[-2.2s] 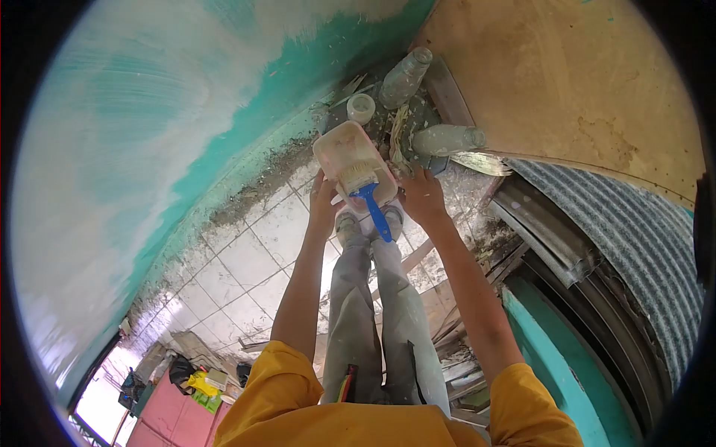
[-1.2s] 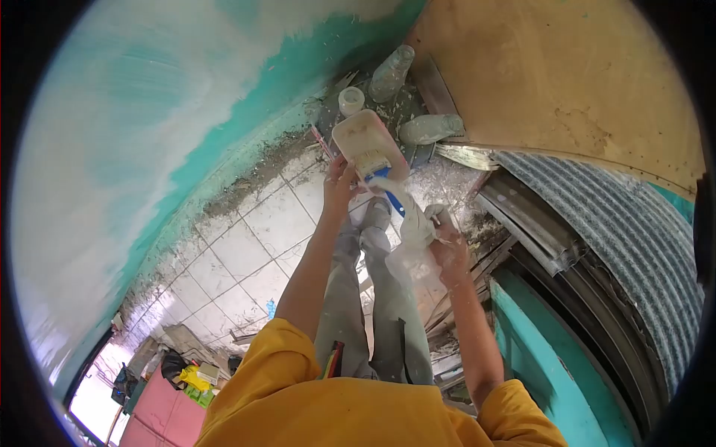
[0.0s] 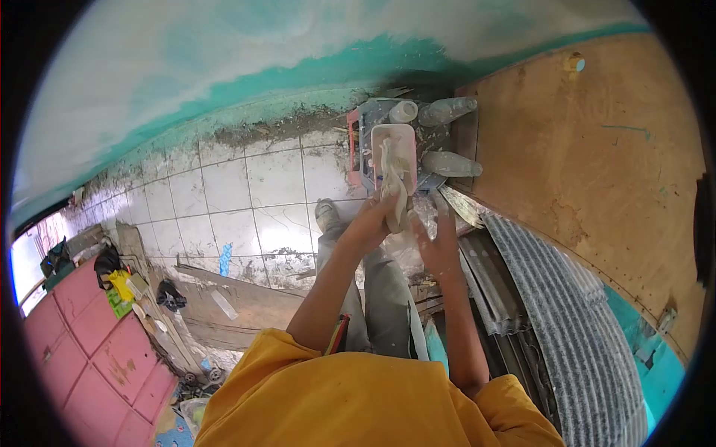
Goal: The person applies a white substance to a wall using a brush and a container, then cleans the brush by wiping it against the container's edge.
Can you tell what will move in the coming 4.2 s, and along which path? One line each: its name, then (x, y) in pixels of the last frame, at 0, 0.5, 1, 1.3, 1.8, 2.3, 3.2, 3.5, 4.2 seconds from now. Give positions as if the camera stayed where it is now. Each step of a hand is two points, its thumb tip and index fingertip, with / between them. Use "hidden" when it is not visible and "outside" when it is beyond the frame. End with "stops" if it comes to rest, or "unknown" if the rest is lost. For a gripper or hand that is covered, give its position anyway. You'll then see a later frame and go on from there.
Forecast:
clear plastic bag of white paste: (394, 193) (397, 186) (402, 179) (396, 191) (403, 169) (398, 167) (407, 180) (403, 178) (406, 167)
left hand: (392, 187)/(408, 191) (397, 211)/(405, 207) (396, 209)/(401, 198) (387, 186)/(402, 200) (397, 186)/(408, 196) (399, 184)/(404, 197) (409, 183)/(416, 199) (398, 173)/(419, 182) (395, 161)/(414, 175)
right hand: (413, 220)/(435, 194) (383, 195)/(382, 194) (395, 186)/(386, 189) (401, 186)/(390, 194) (397, 175)/(390, 191) (395, 162)/(388, 168) (420, 138)/(398, 148) (406, 145)/(398, 157) (408, 160)/(398, 173)

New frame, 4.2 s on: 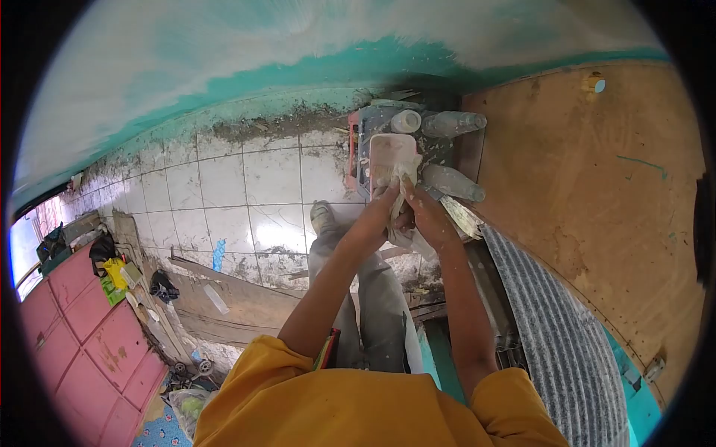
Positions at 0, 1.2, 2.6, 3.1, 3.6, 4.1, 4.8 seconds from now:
clear plastic bag of white paste: (403, 188) (393, 177) (386, 163) (400, 168) (405, 167) stops
left hand: (392, 180)/(411, 197) (383, 175)/(390, 188) (388, 172)/(392, 171) (400, 190)/(397, 187) stops
right hand: (406, 181)/(394, 193) (397, 172)/(386, 180) (383, 162)/(377, 173) (406, 165)/(394, 168) (412, 158)/(402, 161) (408, 152)/(403, 155) (409, 146)/(400, 150)

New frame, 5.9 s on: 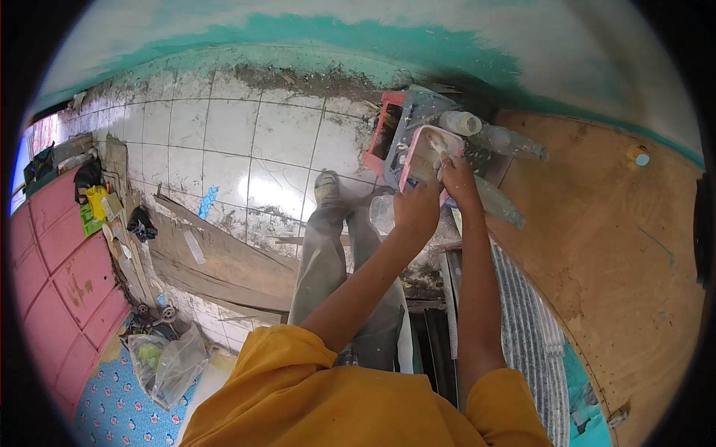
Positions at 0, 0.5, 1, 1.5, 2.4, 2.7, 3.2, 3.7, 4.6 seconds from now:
clear plastic bag of white paste: (441, 163) (438, 164) (436, 164) (436, 162) (436, 161) (435, 160) (436, 157) (436, 156) (447, 199)
left hand: (431, 197)/(428, 189) (426, 201)/(425, 196) (423, 197)/(422, 191) (421, 200)/(419, 193) (426, 206)/(423, 201) (427, 205)/(423, 202) (427, 209)/(424, 205) (427, 205)/(425, 198) (439, 227)/(431, 232)
right hand: (442, 154)/(440, 165) (438, 153)/(436, 164) (438, 147)/(436, 157) (429, 159)/(441, 163) (434, 158)/(436, 167) (431, 153)/(430, 161) (429, 151)/(429, 158) (434, 147)/(435, 154) (448, 199)/(441, 203)

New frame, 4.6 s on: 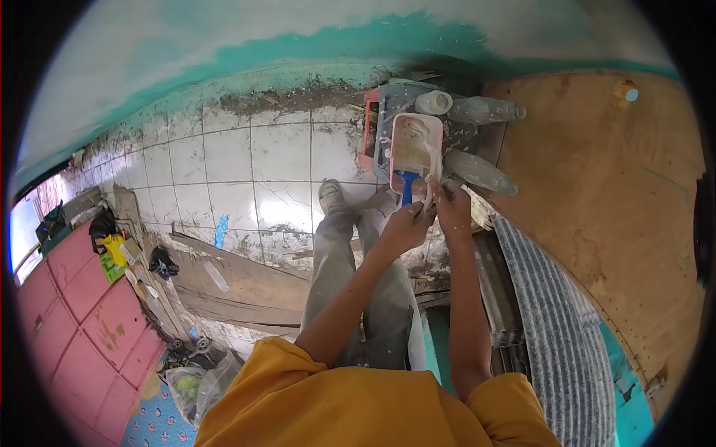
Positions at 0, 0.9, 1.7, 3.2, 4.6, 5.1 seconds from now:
pink rectangular plastic container: (415, 153) (414, 153) (407, 151) (368, 160) (361, 145) (361, 146)
blue-handled paintbrush: (408, 178) (407, 178) (401, 180) (365, 192) (357, 178) (356, 179)
clear plastic bag of white paste: (433, 182) (452, 177) (443, 169) (426, 146) (425, 131) (425, 131)
small wide-mouthed plastic jar: (434, 104) (434, 104) (434, 104) (434, 104) (395, 157) (392, 158)
left hand: (431, 212)/(426, 219) (393, 165)/(377, 164) (391, 165)/(383, 162) (346, 174)/(352, 169) (333, 161)/(335, 154) (333, 164)/(337, 156)
right hand: (432, 181)/(429, 187) (454, 193)/(449, 192) (441, 184)/(439, 182) (410, 174)/(427, 173) (386, 173)/(407, 157) (380, 172)/(402, 161)

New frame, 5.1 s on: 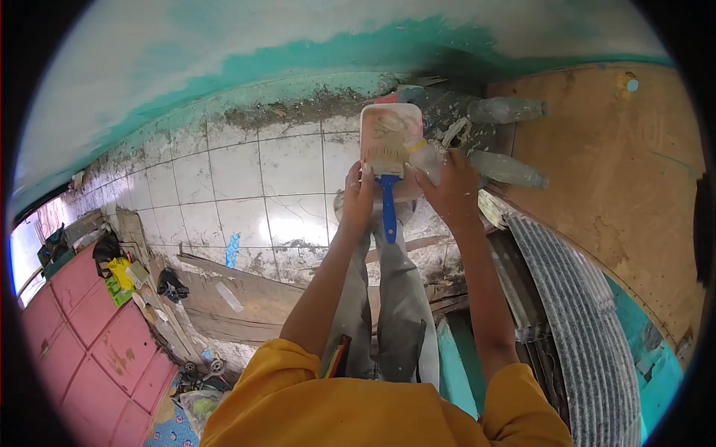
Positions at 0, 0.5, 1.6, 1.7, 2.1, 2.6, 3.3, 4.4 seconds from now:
pink rectangular plastic container: (392, 150) (392, 150) (376, 152) (374, 151) (371, 148) (382, 152) (388, 153) (370, 148)
blue-handled paintbrush: (387, 184) (388, 185) (371, 190) (366, 189) (364, 185) (373, 190) (378, 190) (368, 186)
small wide-mouthed plastic jar: (427, 160) (427, 161) (443, 117) (444, 118) (441, 140) (424, 160) (427, 161) (444, 117)
left hand: (366, 169)/(366, 161) (366, 169)/(364, 161) (344, 167)/(353, 162) (341, 167)/(352, 160) (337, 163)/(346, 156) (348, 167)/(354, 161) (355, 169)/(357, 162) (337, 165)/(352, 159)
right hand: (418, 175)/(439, 162) (418, 176)/(439, 163) (434, 121)/(456, 109) (436, 123)/(457, 110) (425, 152)/(449, 125) (418, 174)/(432, 155) (422, 175)/(434, 158) (434, 125)/(454, 106)

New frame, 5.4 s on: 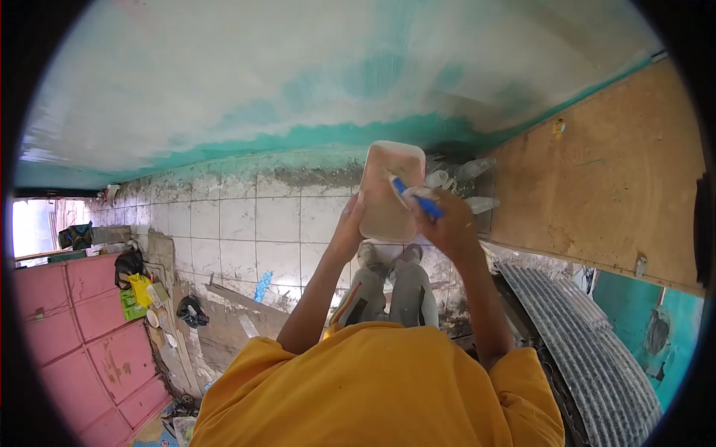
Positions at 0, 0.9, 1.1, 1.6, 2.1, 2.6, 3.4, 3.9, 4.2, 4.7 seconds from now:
pink rectangular plastic container: (392, 191) (388, 200) (393, 197) (394, 198) (304, 200) (219, 202) (211, 195) (211, 197) (209, 203) (201, 210)
blue-handled paintbrush: (406, 193) (395, 199) (422, 194) (413, 172) (315, 189) (215, 208) (199, 175) (187, 187) (184, 187) (199, 201)
left hand: (360, 196)/(372, 191) (347, 214)/(366, 202) (353, 220)/(366, 201) (363, 228)/(373, 207) (266, 230)/(291, 208) (189, 227)/(220, 206) (181, 221)/(211, 203) (184, 224)/(211, 206) (181, 230)/(210, 210) (176, 237)/(204, 216)
right hand: (417, 210)/(413, 198) (402, 211)/(406, 199) (423, 182)/(431, 183) (421, 157)/(431, 165) (309, 171)/(333, 178) (209, 192)/(227, 192) (193, 165)/(212, 168) (181, 173)/(201, 179) (181, 176)/(196, 181) (190, 180)/(210, 187)

